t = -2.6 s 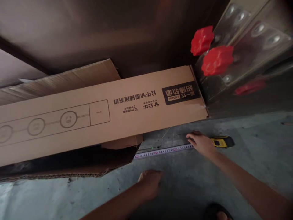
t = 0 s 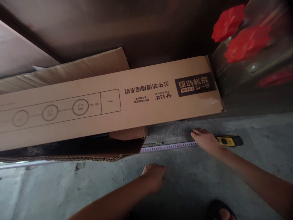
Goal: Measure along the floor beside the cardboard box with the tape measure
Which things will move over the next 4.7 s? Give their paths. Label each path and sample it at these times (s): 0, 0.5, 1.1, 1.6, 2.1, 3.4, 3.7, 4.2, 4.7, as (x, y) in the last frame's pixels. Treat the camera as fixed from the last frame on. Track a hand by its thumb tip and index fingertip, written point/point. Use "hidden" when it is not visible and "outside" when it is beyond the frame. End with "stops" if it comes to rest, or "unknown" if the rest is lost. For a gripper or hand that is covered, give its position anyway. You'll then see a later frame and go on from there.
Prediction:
thin dark wire: hidden (163, 142) (163, 143) (162, 143) (168, 141) stops
left hand: (162, 181)/(165, 177) (163, 180)/(166, 177) (162, 177)/(165, 173) (157, 151)/(159, 147) (163, 143)/(162, 141) stops

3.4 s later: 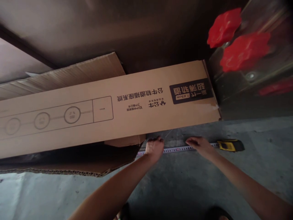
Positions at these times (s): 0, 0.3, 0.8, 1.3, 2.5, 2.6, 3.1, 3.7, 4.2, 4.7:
right hand: (187, 142)/(186, 144) (192, 141)/(193, 145) (194, 141)/(193, 143) (193, 142)/(191, 145) (192, 139)/(191, 141) (192, 139)/(191, 140) (195, 139)/(194, 141) (195, 152)/(191, 144) (188, 159)/(188, 143) (188, 157)/(189, 141)

